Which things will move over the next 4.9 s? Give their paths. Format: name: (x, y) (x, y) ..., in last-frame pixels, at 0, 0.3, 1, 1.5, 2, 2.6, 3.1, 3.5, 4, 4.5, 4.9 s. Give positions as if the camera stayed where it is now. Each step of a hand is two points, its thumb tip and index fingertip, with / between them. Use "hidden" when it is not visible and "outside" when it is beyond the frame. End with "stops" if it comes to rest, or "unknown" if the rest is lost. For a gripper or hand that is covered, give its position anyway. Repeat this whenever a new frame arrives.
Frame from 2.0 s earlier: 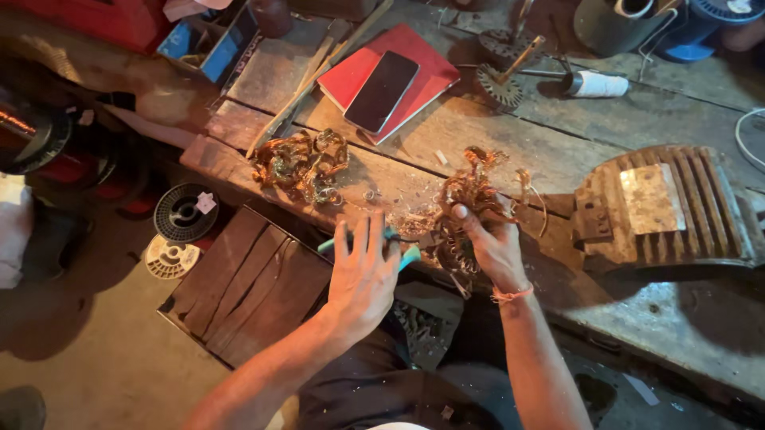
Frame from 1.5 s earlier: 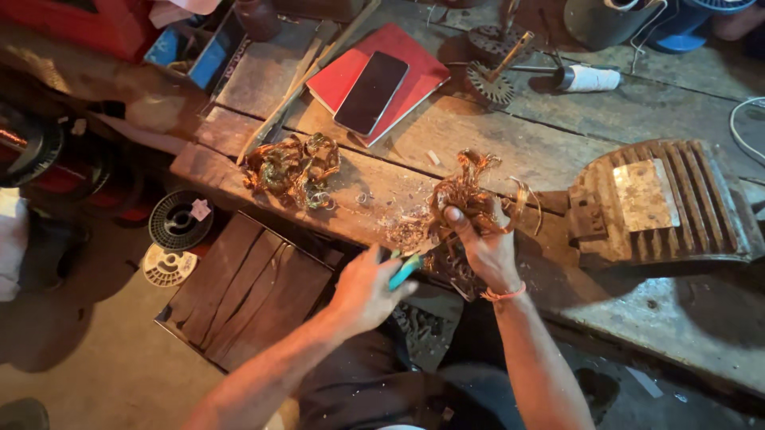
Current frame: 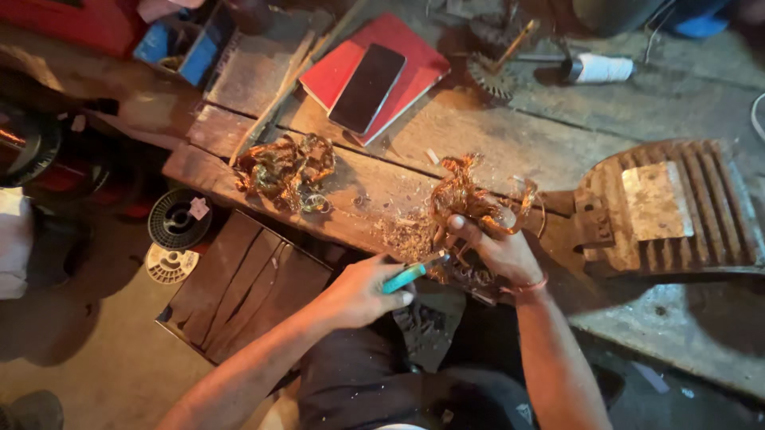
teal-handled pliers: (411, 272) (398, 256) (408, 273) (403, 262) (412, 272) (406, 266) (416, 276) (407, 251) (426, 271) (425, 273) (431, 277)
stator with tangled copper windings: (466, 222) (455, 224) (466, 215) (467, 220) (471, 216) (474, 222) (474, 210) (477, 212) (480, 211) stops
left hand: (406, 305)/(406, 291) (387, 286)/(386, 264) (415, 301)/(408, 294) (399, 287)/(397, 269) (420, 301)/(406, 285) (409, 295)/(406, 274) (427, 317)/(430, 300) (405, 277)/(402, 256) (428, 301)/(415, 290) (433, 298)/(415, 303) (418, 282)/(425, 305)
right hand: (452, 222)/(444, 208) (433, 237)/(435, 209) (448, 215)/(444, 208) (447, 213)/(443, 209) (457, 202)/(444, 210) (458, 203)/(450, 210) (461, 196)/(450, 201) (464, 192)/(451, 202) (463, 197)/(453, 205) (457, 209)/(451, 207) (461, 206)/(456, 205)

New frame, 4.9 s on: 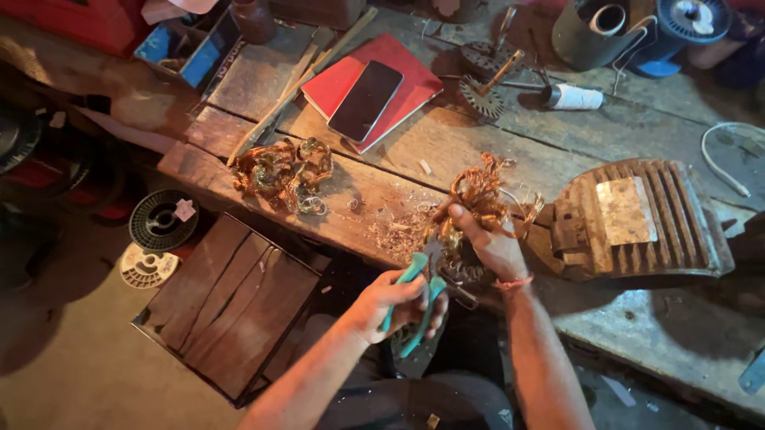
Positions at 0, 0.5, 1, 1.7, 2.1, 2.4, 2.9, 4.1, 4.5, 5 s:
teal-handled pliers: (424, 274) (422, 244) (410, 275) (423, 284) (422, 284) (412, 274) (428, 283) (427, 246) (432, 258) (398, 260)
left hand: (412, 277)/(416, 299) (421, 244)/(429, 263) (400, 309)/(401, 284) (427, 313)/(417, 306) (426, 315)/(422, 303) (404, 303)/(405, 276) (439, 307)/(439, 308) (423, 254)/(435, 266) (438, 287)/(448, 288) (393, 287)/(389, 263)
right hand: (454, 211)/(448, 210) (453, 233)/(449, 214) (447, 219)/(443, 209) (450, 225)/(450, 211) (455, 226)/(454, 211) (452, 228)/(445, 211) (454, 223)/(456, 208) (463, 231)/(456, 209) (438, 241)/(442, 221) (442, 221)/(443, 207)

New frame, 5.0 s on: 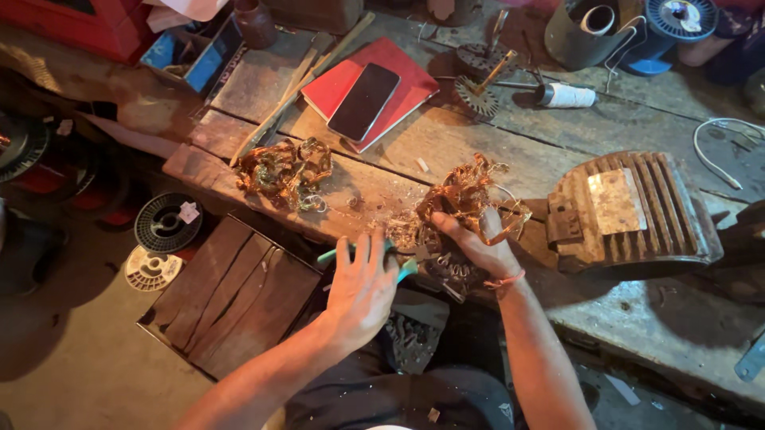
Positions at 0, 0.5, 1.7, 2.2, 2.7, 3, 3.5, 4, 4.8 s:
teal-handled pliers: (394, 257) (416, 275) (382, 269) (382, 246) (397, 265) (394, 246) (398, 263) (397, 243) (398, 256)
left hand: (390, 284)/(386, 260) (411, 283)/(416, 299) (372, 300)/(375, 273) (379, 267)/(387, 249) (404, 289)/(399, 294) (382, 276)/(385, 250) (398, 287)/(386, 282) (389, 271)/(388, 246) (391, 279)/(390, 259)

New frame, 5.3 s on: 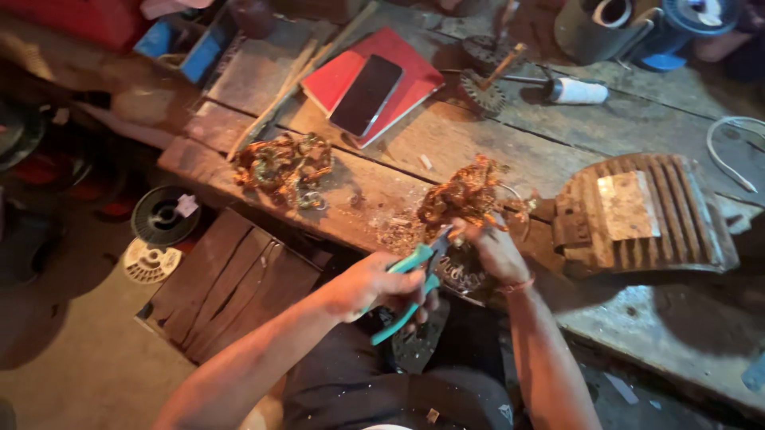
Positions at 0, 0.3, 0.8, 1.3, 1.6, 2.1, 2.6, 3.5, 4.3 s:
teal-handled pliers: (424, 264) (431, 257) (375, 245) (399, 264) (409, 270) (410, 270) (425, 259) (382, 269) (389, 241)
left hand: (415, 273)/(420, 294) (424, 266)/(437, 284) (369, 274)/(374, 249) (399, 289)/(393, 281) (414, 295)/(416, 298) (410, 292)/(402, 284) (420, 273)/(424, 289) (378, 300)/(382, 276) (378, 261)/(380, 253)
right hand: (454, 224)/(452, 224) (444, 242)/(443, 216) (450, 218)/(453, 197) (452, 225)/(455, 198) (455, 221)/(455, 202) (456, 218)/(453, 201) (456, 211)/(452, 221) (445, 219)/(448, 217) (432, 238)/(443, 228)

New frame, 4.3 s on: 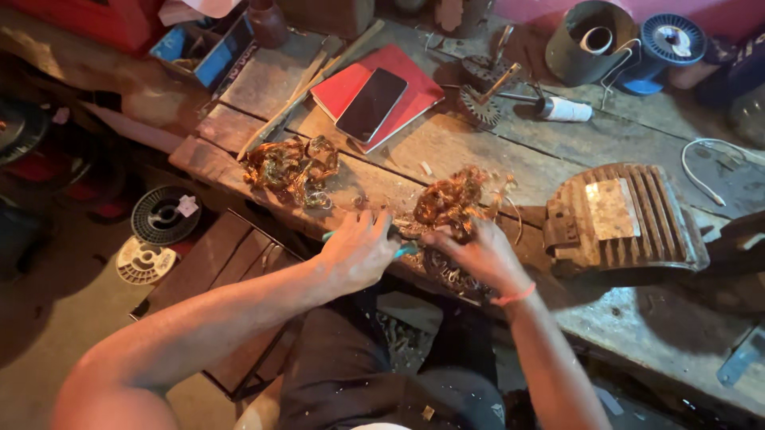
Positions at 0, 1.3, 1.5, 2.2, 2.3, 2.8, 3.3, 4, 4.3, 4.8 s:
teal-handled pliers: (392, 240) (399, 261) (402, 254) (419, 268) (408, 262) (406, 256) (418, 271) (423, 273) (434, 248) (431, 272)
stator with tangled copper windings: (454, 227) (458, 220) (456, 219) (464, 216) (464, 216) (459, 214) (464, 212) (468, 214) (464, 213) (461, 211)
left hand: (382, 259)/(383, 252) (398, 291)/(394, 271) (393, 281)/(393, 255) (421, 295)/(410, 286) (406, 291)/(398, 272) (400, 282)/(394, 253) (426, 287)/(427, 300) (426, 291)/(415, 282) (433, 264)/(436, 283) (434, 302)/(437, 291)
right hand: (434, 239)/(443, 230) (437, 236)/(448, 231) (439, 232)/(447, 232) (456, 215)/(451, 211) (455, 215)/(451, 213) (454, 212)/(456, 228) (455, 204)/(461, 229) (460, 205)/(463, 227) (464, 206)/(454, 214) (456, 210)/(449, 204)

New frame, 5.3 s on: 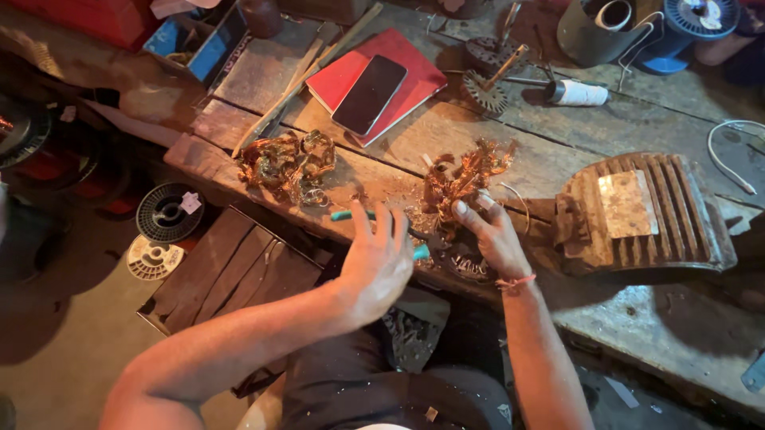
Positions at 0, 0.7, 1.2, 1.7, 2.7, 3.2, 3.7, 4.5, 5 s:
teal-handled pliers: (404, 235) (405, 259) (421, 288) (407, 260) (410, 256) (424, 273) (434, 237) (402, 242) (409, 255)
left hand: (401, 261)/(398, 229) (418, 271)/(413, 282) (411, 288)/(423, 310) (403, 292)/(404, 259) (412, 280)/(405, 255) (425, 290)/(415, 280) (430, 243)/(439, 264) (393, 274)/(391, 252) (411, 275)/(401, 271)
right hand: (458, 207)/(449, 203) (456, 211)/(448, 204) (450, 231)/(442, 228) (455, 223)/(447, 220) (453, 217)/(445, 207) (455, 221)/(448, 211) (463, 236)/(452, 204) (465, 211)/(455, 198) (467, 211)/(457, 197)

